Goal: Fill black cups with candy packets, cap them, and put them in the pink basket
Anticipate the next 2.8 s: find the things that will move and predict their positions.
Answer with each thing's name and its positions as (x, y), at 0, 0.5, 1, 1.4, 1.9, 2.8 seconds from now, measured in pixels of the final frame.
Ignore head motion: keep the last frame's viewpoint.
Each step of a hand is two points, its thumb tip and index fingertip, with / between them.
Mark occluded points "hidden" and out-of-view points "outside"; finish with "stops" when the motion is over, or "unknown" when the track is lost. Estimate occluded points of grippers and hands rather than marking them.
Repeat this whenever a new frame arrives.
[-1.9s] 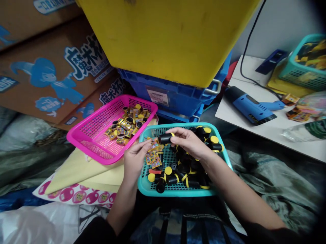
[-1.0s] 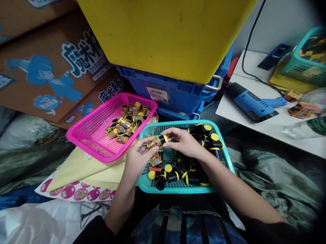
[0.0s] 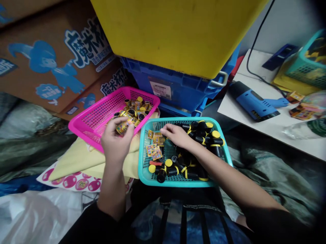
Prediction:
orange printed wrapper: hidden hidden (158, 141) (163, 138) (165, 137) (207, 143)
left hand: (133, 125)/(128, 119) (139, 136)/(140, 131) (155, 142)/(153, 135) (164, 136)/(155, 127) (161, 132)/(160, 131) (206, 138)/(203, 137)
right hand: (159, 131)/(160, 136) (157, 148)/(159, 147) (158, 142)/(158, 138) (165, 129)/(164, 124) (176, 151)/(174, 153) (251, 145)/(239, 136)

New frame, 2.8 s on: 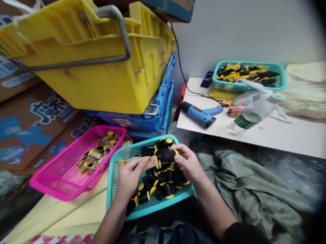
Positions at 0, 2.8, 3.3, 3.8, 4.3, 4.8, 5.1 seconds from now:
clear plastic bottle with green label: (251, 118) hidden outside (321, 161) (247, 111) (232, 118) (232, 118)
black cup with yellow cap: (169, 156) (152, 177) (154, 179) (153, 180) (144, 174) (142, 161) (154, 146)
left hand: (147, 159)/(149, 158) (155, 179)/(153, 168) (158, 183)/(158, 174) (156, 181)/(157, 174) (148, 178)/(148, 171) (141, 162)/(143, 148) (127, 162)/(131, 161)

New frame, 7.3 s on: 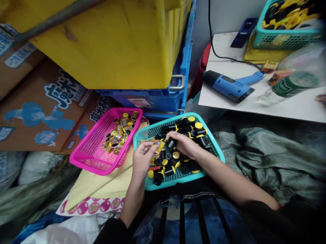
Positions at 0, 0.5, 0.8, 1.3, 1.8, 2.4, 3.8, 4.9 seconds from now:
black cup with yellow cap: (172, 143) (169, 143) (168, 144) (163, 148) (162, 151) (162, 155) (107, 153) (107, 153)
orange printed wrapper: (159, 146) (158, 149) (161, 148) (157, 150) (158, 153) (160, 155) hidden hidden
left hand: (158, 146)/(154, 144) (154, 147)/(156, 144) (159, 147)/(160, 143) (165, 153)/(161, 144) (167, 156)/(163, 147) (171, 157)/(167, 148) (107, 161)/(109, 154) (141, 150)/(137, 143)
right hand: (172, 134)/(168, 142) (172, 141)/(169, 138) (170, 146)/(168, 138) (167, 151)/(165, 142) (165, 147)/(159, 148) (167, 146)/(160, 147) (149, 144)/(151, 146) (153, 145)/(151, 149)

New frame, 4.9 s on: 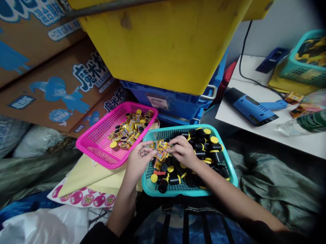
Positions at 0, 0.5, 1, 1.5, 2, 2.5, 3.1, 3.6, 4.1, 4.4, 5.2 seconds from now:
orange printed wrapper: (160, 152) (152, 148) (153, 149) (161, 145) (160, 148) (162, 148) (166, 145) (167, 152) (164, 153) (161, 153) hidden
orange printed wrapper: (164, 146) (161, 150) (164, 137) hidden hidden hidden hidden hidden hidden hidden hidden
black cup with yellow cap: hidden hidden hidden hidden hidden (173, 145) (172, 144) (171, 152) (168, 153) (164, 153) hidden
left hand: (156, 151)/(151, 143) (150, 149)/(145, 143) (152, 150)/(148, 143) (159, 143)/(153, 134) (158, 147)/(156, 142) (156, 145)/(156, 144) (166, 148)/(165, 141) (175, 157)/(172, 148) (161, 150)/(164, 145) (153, 149)/(158, 145) (160, 155)/(156, 145)
right hand: (169, 149)/(167, 153) (167, 149)/(162, 151) (166, 137)/(167, 143) (168, 138)/(172, 144) (175, 150)/(172, 149) (178, 142)/(175, 139) (174, 147)/(174, 141) (179, 146)/(166, 142) (175, 151)/(165, 143) (173, 156)/(164, 144) (170, 156)/(170, 160)

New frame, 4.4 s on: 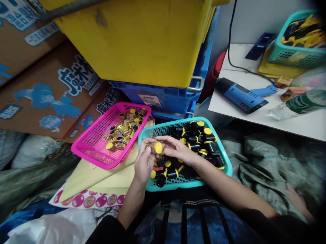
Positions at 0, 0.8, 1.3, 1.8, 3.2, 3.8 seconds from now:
orange printed wrapper: hidden (160, 154) (158, 146) (154, 143) (156, 147) (159, 152)
left hand: (145, 145)/(150, 141) (153, 150)/(150, 141) (158, 144)/(153, 137) (151, 142)/(150, 139) (162, 150)/(160, 143) (167, 153)/(164, 146)
right hand: (165, 150)/(157, 139) (164, 150)/(165, 155) (162, 143)/(164, 147) (168, 168)/(163, 159) (166, 150)/(167, 142) (167, 144)/(161, 144)

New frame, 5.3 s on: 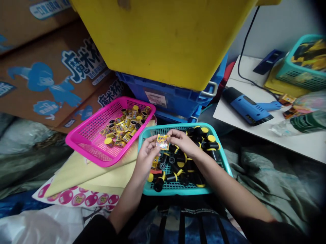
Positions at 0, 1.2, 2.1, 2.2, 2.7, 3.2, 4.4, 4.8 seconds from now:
orange printed wrapper: (162, 142) (155, 143) (159, 149) (159, 149) (159, 153) hidden hidden hidden
left hand: (160, 145)/(157, 136) (148, 143)/(149, 142) (166, 151)/(163, 143) (167, 151)/(163, 143) (166, 155)/(162, 147) (135, 136)/(131, 126) (162, 148)/(154, 136) (158, 140)/(155, 138)
right hand: (166, 139)/(168, 140) (167, 161)/(165, 154) (170, 153)/(167, 142) (172, 148)/(165, 141) (170, 149)/(163, 146) (156, 161)/(156, 156) (167, 144)/(165, 147) (168, 141)/(166, 150)

